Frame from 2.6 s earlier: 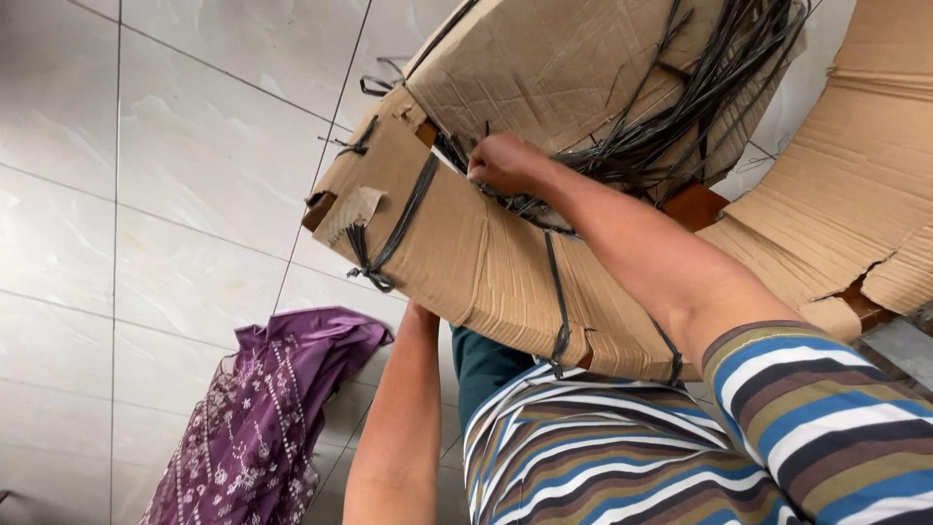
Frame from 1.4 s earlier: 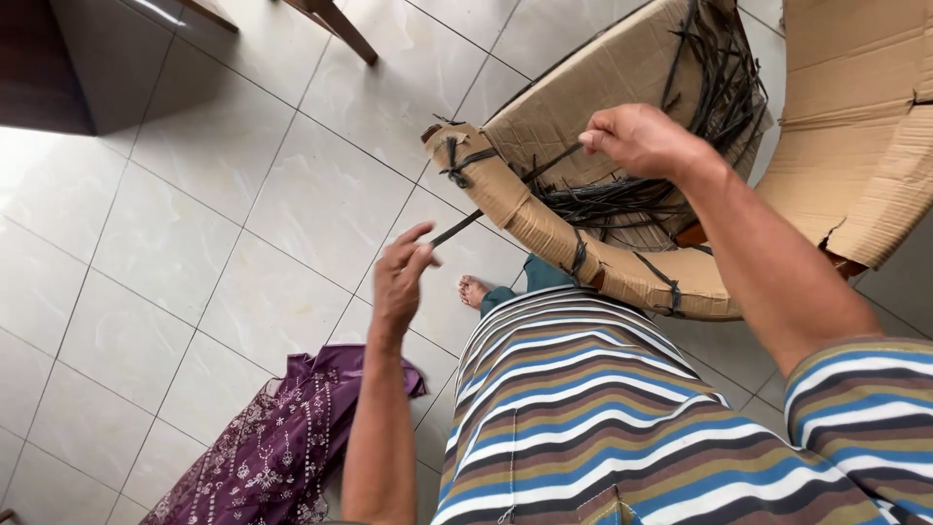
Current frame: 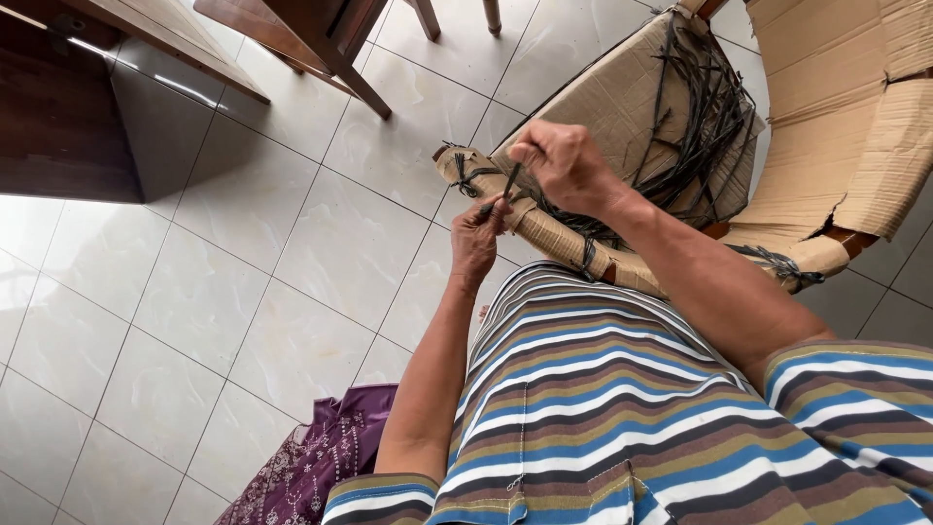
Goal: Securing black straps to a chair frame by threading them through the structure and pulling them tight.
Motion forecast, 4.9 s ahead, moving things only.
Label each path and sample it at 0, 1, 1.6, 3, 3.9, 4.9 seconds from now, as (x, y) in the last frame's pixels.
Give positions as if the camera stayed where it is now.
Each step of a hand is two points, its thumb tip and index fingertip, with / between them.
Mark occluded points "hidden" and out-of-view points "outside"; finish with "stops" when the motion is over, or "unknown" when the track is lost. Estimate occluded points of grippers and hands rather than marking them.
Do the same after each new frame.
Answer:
black plastic strap: (504, 191) (489, 219) (505, 228) (489, 215) (475, 195) (497, 199)
left hand: (507, 201)/(509, 194) (481, 191)/(489, 211) (477, 201)/(474, 200) (507, 207)/(510, 210) (494, 204)/(482, 191) (496, 214)/(489, 194)
right hand: (504, 148)/(513, 165) (500, 212)/(494, 203) (503, 215)/(507, 220) (486, 190)/(484, 191) (500, 198)/(502, 202) (510, 203)/(508, 212)

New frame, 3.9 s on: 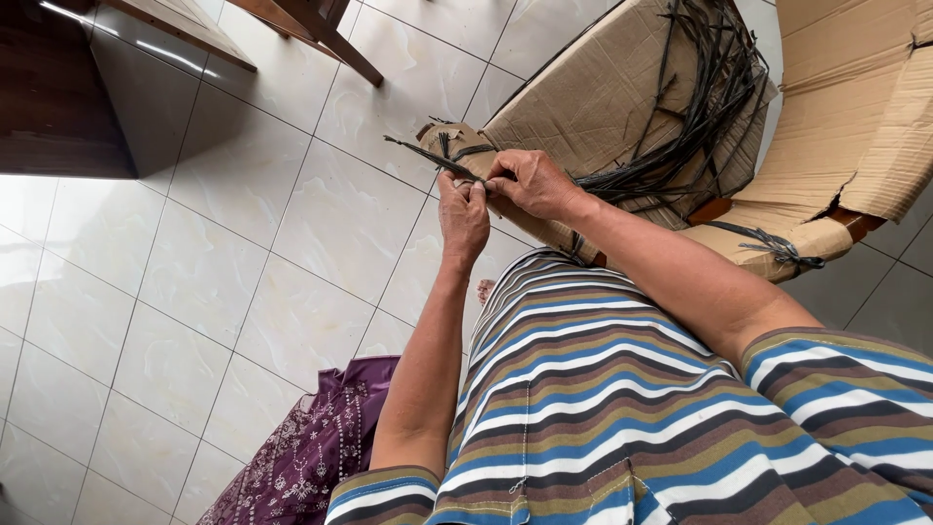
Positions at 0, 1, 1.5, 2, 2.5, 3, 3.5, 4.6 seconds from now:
black plastic strap: (464, 172) (486, 177) (490, 196) (491, 193) (498, 184) stops
black plastic strap: hidden hidden hidden hidden hidden hidden (558, 136) (582, 155)
left hand: (479, 185)/(468, 171) (481, 195)/(474, 175) (490, 197)/(485, 202) (477, 213)/(474, 214) (532, 163)/(524, 172) (530, 159)/(525, 169) (540, 149)/(529, 154) (417, 223)/(425, 213)
right hand: (485, 180)/(486, 184) (494, 185)/(493, 195) (487, 191)/(491, 198) (507, 157)/(513, 168) (645, 188)/(641, 191) (622, 206)/(621, 197) (587, 159)/(576, 144) (813, 108)/(787, 137)

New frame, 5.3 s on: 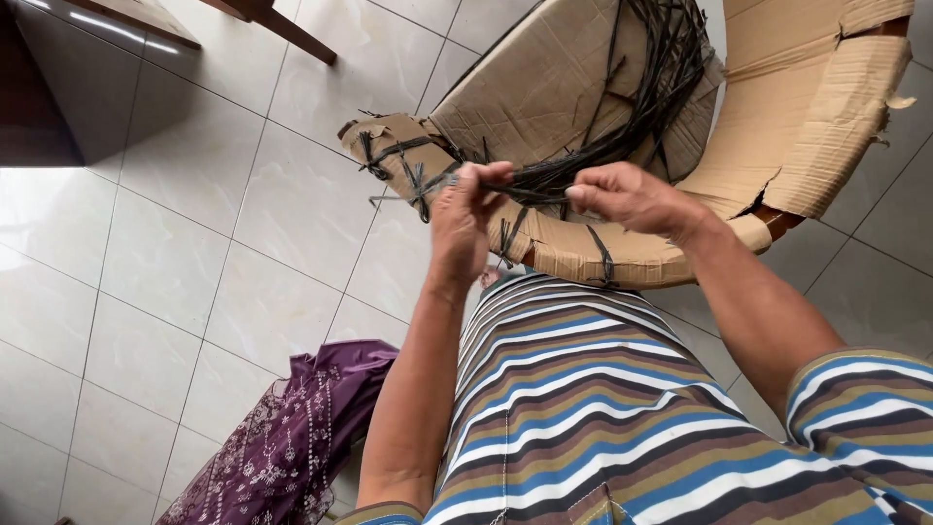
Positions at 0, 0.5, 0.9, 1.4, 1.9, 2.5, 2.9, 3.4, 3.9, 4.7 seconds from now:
black plastic strap: (528, 191) (496, 150) (539, 141) (531, 118) (509, 157) (523, 168) (438, 234) (465, 219) (463, 229) (458, 225)
left hand: (464, 165)/(492, 171) (461, 144)/(489, 154) (371, 218)/(384, 219) (455, 240)/(455, 248) (474, 255)/(474, 259) (443, 248)/(439, 265) (385, 276)/(384, 290) (461, 222)/(460, 215) (472, 225)/(472, 219) (452, 207)/(464, 220)
right hand: (575, 197)/(578, 216) (511, 145)/(515, 168) (607, 85)/(601, 112) (537, 159)/(534, 161) (512, 193)/(504, 206) (534, 131)/(544, 133) (543, 100)/(553, 119) (471, 205)/(481, 221) (461, 212)/(455, 213) (458, 235)/(456, 229)

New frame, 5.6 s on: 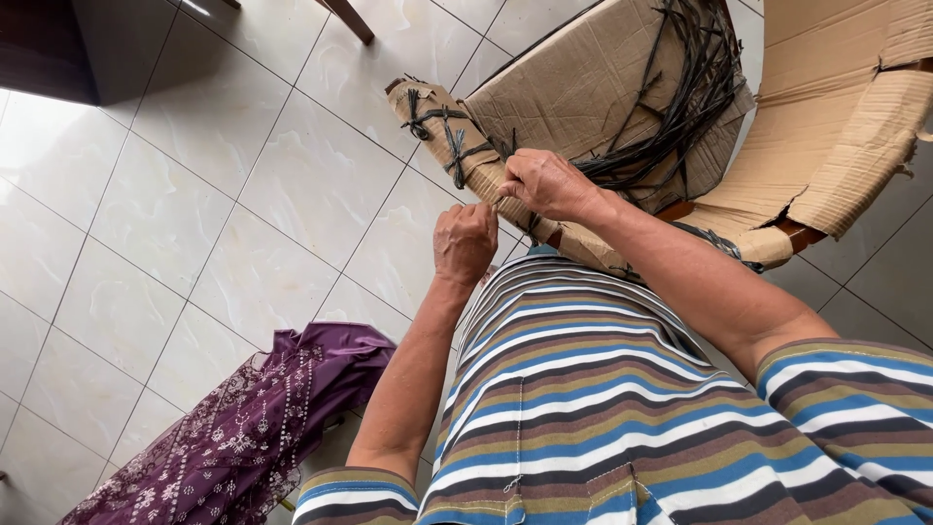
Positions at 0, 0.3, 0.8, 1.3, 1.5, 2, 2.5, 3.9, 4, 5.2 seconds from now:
black plastic strap: (499, 201) (498, 201) (512, 190) (498, 181) (497, 190) (491, 185) (491, 190) (496, 194) (499, 200) (508, 185)
left hand: (494, 212)/(486, 222) (473, 231)/(467, 240) (501, 183)/(507, 181) (508, 187)/(508, 184) (492, 180)/(493, 183) (483, 176)/(483, 172) (497, 204)/(481, 181) (494, 201)/(490, 205) (490, 205)/(486, 210) (528, 148)/(520, 152)
right hand: (499, 188)/(517, 189) (522, 173)/(540, 178) (525, 179)/(533, 185) (509, 177)/(500, 183) (513, 178)/(506, 183) (498, 189)/(497, 191) (497, 183)/(493, 186) (500, 193)/(503, 194) (510, 190)/(514, 192) (641, 191)/(638, 199)

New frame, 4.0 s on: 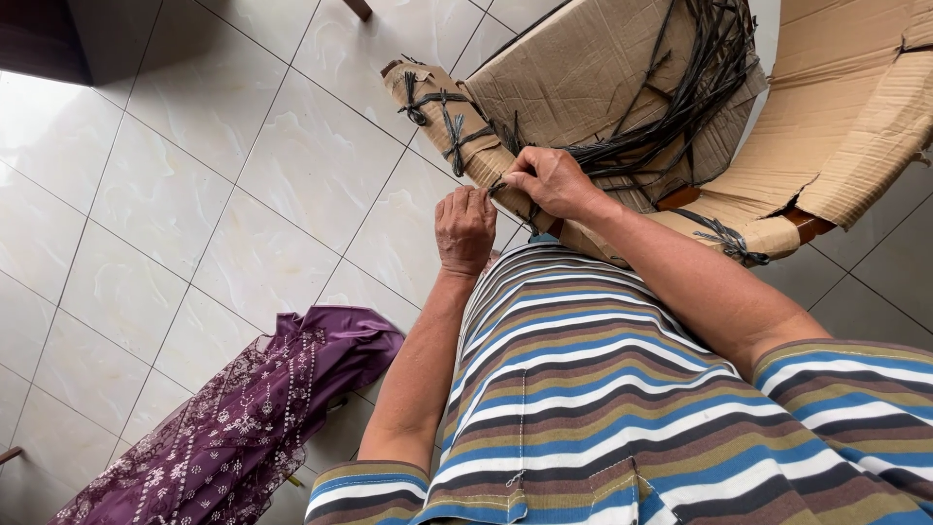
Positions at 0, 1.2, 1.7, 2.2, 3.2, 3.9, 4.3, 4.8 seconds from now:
black plastic strap: hidden hidden hidden (633, 131) (717, 162) (702, 168) (717, 131) (758, 104)
left hand: (485, 193)/(482, 198) (526, 133)/(517, 138) (517, 122)/(516, 126) (522, 129)/(517, 131) (585, 273)/(585, 257) (581, 156)/(611, 162) (580, 175)/(612, 183) (846, 167)/(745, 105)
right hand: (506, 177)/(510, 179) (644, 177)/(641, 184) (634, 179)/(629, 173) (648, 144)/(639, 127) (786, 93)/(790, 75) (793, 147)/(779, 155) (856, 60)/(858, 80) (885, 2)/(853, 49)

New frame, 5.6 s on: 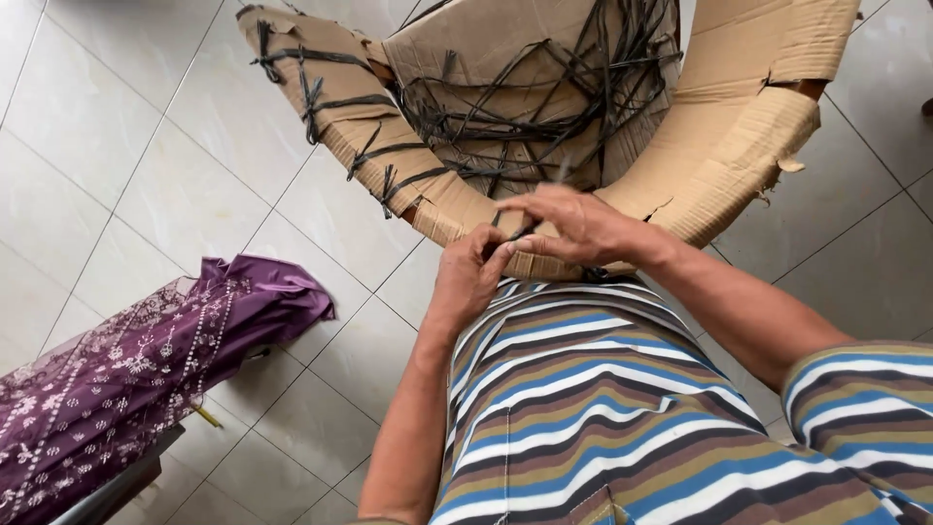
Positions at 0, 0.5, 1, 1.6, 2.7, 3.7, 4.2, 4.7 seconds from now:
black plastic strap: (519, 230) (515, 140) (482, 164) (419, 245) (433, 258) (433, 232) (443, 216) (445, 212)
left hand: (516, 248)/(511, 248) (410, 242)/(424, 251) (454, 240)/(456, 247) (411, 258)/(417, 271) (453, 241)/(452, 226) (431, 227)/(434, 214) (434, 226)/(436, 221) (433, 223)/(438, 229)
right hand: (517, 243)/(498, 206) (543, 139)/(541, 140) (481, 179)/(480, 185) (512, 141)/(526, 157) (439, 252)/(447, 262) (437, 197)/(450, 203) (462, 161)/(470, 177) (461, 191)/(451, 161)

